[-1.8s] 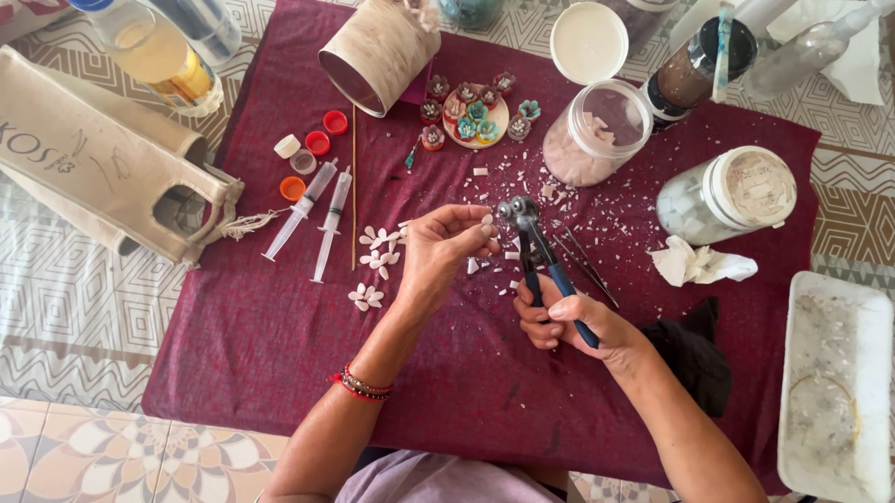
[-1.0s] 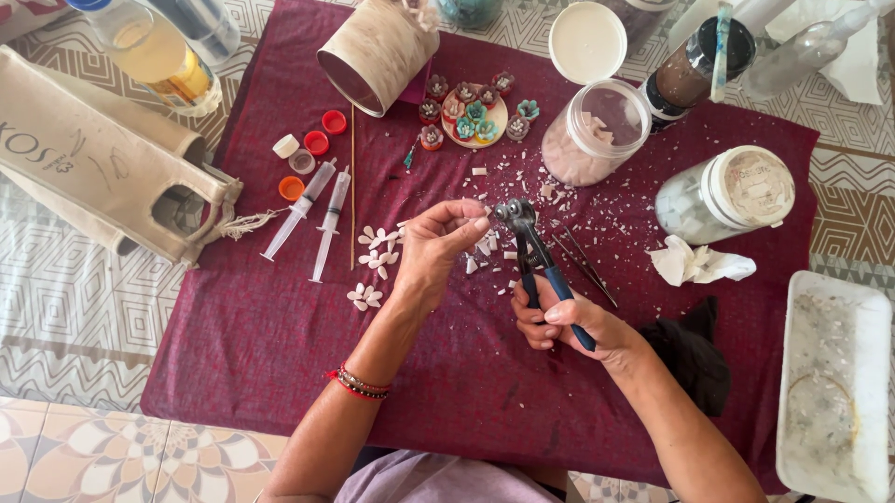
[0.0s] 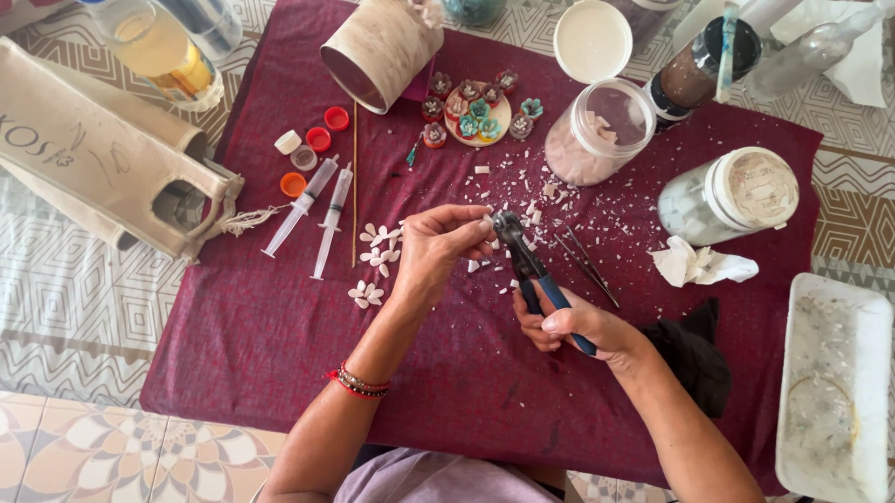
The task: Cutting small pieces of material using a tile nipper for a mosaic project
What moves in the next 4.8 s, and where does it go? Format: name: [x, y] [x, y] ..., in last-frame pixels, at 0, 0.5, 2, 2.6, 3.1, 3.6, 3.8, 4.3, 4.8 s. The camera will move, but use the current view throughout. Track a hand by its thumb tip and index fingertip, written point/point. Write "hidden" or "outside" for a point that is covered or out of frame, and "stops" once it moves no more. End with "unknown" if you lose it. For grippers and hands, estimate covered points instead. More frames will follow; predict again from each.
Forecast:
right hand: [544, 330]/[517, 311] [544, 329]/[515, 314] [531, 329]/[524, 318] [551, 328]/[517, 315] [545, 325]/[518, 316] [534, 324]/[521, 315] [548, 322]/[517, 312] [542, 327]/[515, 315] [526, 326]/[517, 317]

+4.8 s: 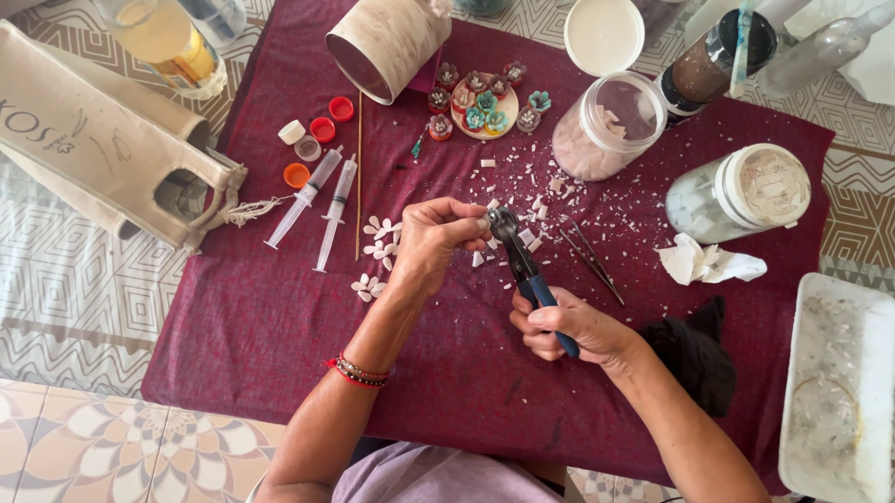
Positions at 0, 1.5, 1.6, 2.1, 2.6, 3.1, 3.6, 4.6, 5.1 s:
blue-handled tile nipper: [526, 268] [529, 268] [523, 267] [535, 257] [533, 264] [530, 265] [543, 251] [542, 254] [534, 263]
right hand: [530, 323]/[520, 313] [539, 322]/[519, 311] [524, 321]/[513, 310] [554, 307]/[519, 300] [552, 322]/[517, 307] [541, 321]/[516, 310] [562, 302]/[526, 292] [556, 310]/[521, 294] [548, 323]/[514, 306]

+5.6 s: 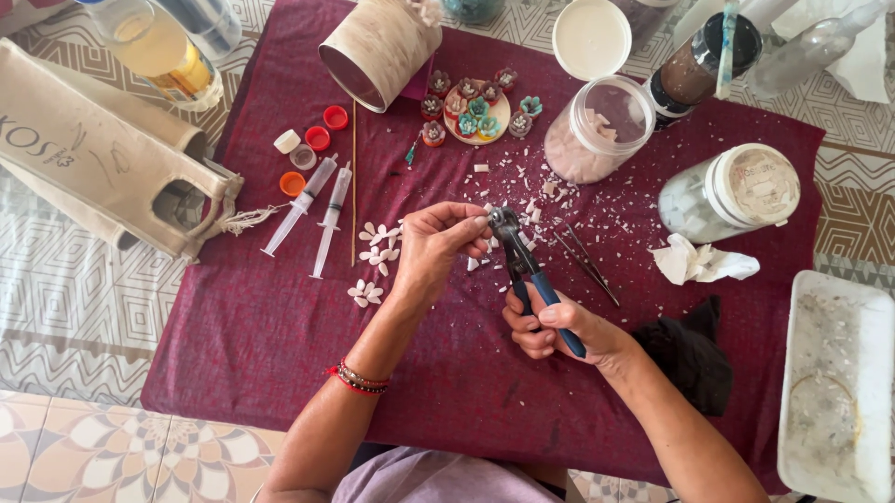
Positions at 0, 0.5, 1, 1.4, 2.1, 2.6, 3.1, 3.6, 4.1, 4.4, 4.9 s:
blue-handled tile nipper: [526, 267] [519, 267] [519, 265] [547, 247] [556, 250] [574, 245] [645, 248] [635, 249] [636, 245] [637, 251] [631, 248]
small pale petal-shaped tile piece: [488, 218] [484, 219] [483, 217] [493, 210] [474, 206] [434, 239] [434, 239] [434, 239] [434, 239] [433, 240] [467, 236]
left hand: [485, 220]/[486, 213] [481, 221]/[482, 214] [481, 219]/[481, 211] [476, 218]/[493, 201] [469, 206]/[468, 191] [387, 241]/[396, 235] [440, 256]/[441, 247] [452, 233]/[466, 236] [427, 226]/[451, 212] [426, 247]/[431, 235] [458, 235]/[456, 224]
right hand: [542, 321]/[514, 309] [527, 321]/[509, 311] [524, 313]/[513, 307] [564, 292]/[528, 284] [571, 310]/[529, 287] [578, 310]/[540, 277] [589, 278]/[598, 257] [580, 277]/[591, 255] [580, 277]/[590, 254] [567, 281]/[585, 258] [566, 280]/[584, 257]

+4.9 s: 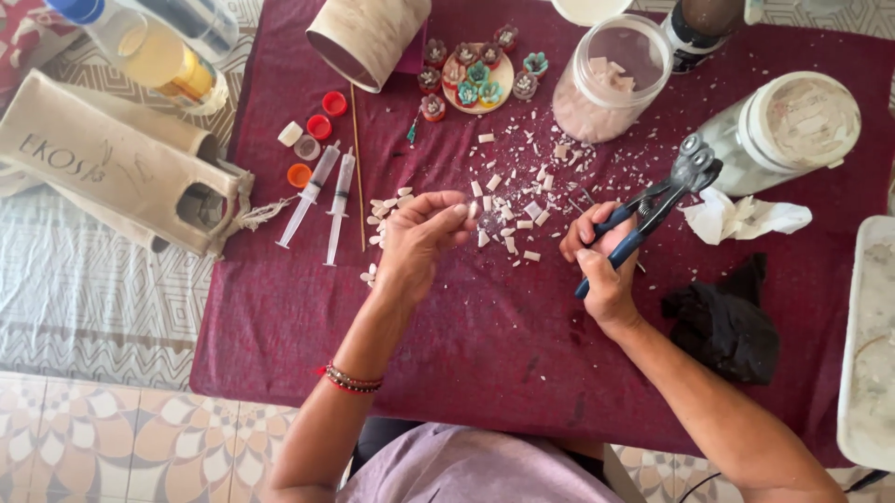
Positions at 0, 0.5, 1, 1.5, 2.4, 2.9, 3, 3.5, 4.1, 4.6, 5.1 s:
blue-handled tile nipper: [649, 207] [648, 206] [645, 208] [665, 214] [660, 222] [649, 219] [649, 218] [623, 217] [562, 213] [557, 223] [540, 231]
small pale rectangular tile piece: [485, 137] [485, 137] [485, 137] [485, 137] [485, 137] [485, 137] [486, 140] [491, 157] [497, 181] [490, 173] [497, 176]
left hand: [463, 210]/[461, 198] [460, 222]/[466, 201] [440, 209]/[435, 198] [469, 214]/[484, 215] [477, 131]/[490, 101] [485, 149]/[488, 138] [484, 143]/[487, 139] [482, 134]/[487, 124] [498, 188]/[503, 170] [493, 182]/[490, 158] [499, 185]/[495, 167]
right hand: [579, 248]/[597, 221] [577, 248]/[593, 219] [576, 248]/[594, 219] [586, 250]/[607, 223] [582, 252]/[606, 223] [574, 253]/[595, 224] [572, 256]/[594, 225] [564, 264]/[575, 232] [576, 273]/[547, 258] [568, 289]/[532, 265] [550, 287]/[524, 273]

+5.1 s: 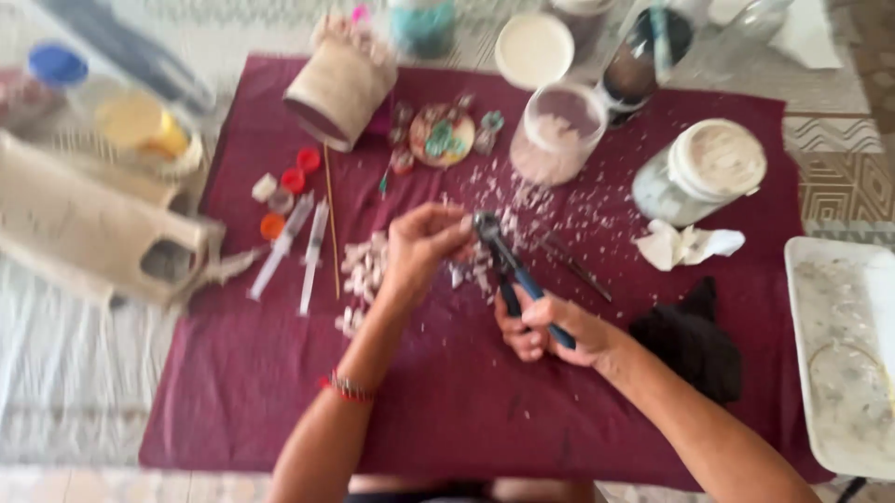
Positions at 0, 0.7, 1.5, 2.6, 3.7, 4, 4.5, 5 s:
small pale rectangular tile piece: [467, 221] [468, 226] [467, 234] [464, 230] [465, 239] stops
left hand: [470, 229]/[465, 213] [470, 228]/[468, 215] [470, 239]/[470, 222] [468, 239]/[464, 215] [466, 241]/[466, 232] stops
right hand: [527, 321]/[500, 311] [528, 322]/[501, 308] [522, 329]/[504, 316] [526, 324]/[509, 312] [532, 341]/[506, 323] stops

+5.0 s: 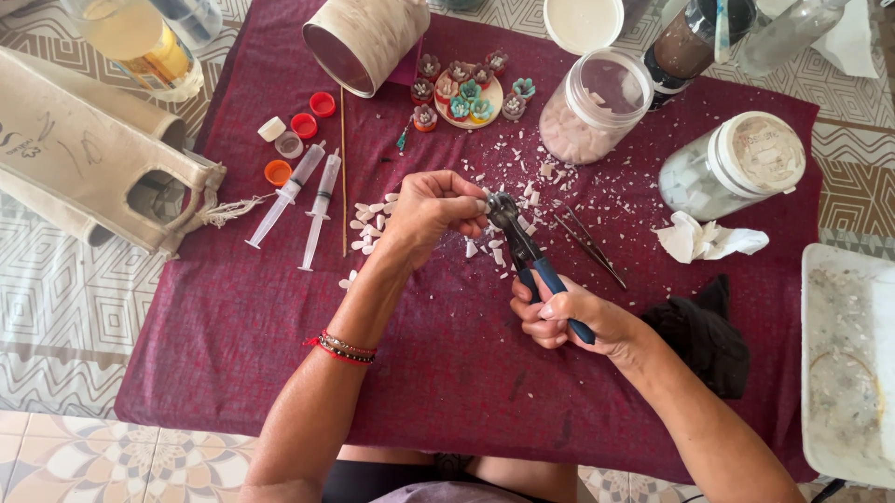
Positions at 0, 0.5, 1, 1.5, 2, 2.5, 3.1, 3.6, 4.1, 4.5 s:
blue-handled tile nipper: [526, 251] [524, 252] [525, 250] [525, 249] [525, 249] [524, 248] [524, 249] [546, 231] [537, 242] [534, 243]
right hand: [544, 318]/[523, 296] [538, 316]/[522, 295] [538, 312]/[521, 294] [537, 312]/[518, 295] [538, 309]/[518, 294] [537, 309]/[518, 294] [534, 308]/[518, 295] [560, 290]/[530, 278] [555, 301]/[523, 286] [553, 304]/[525, 288]

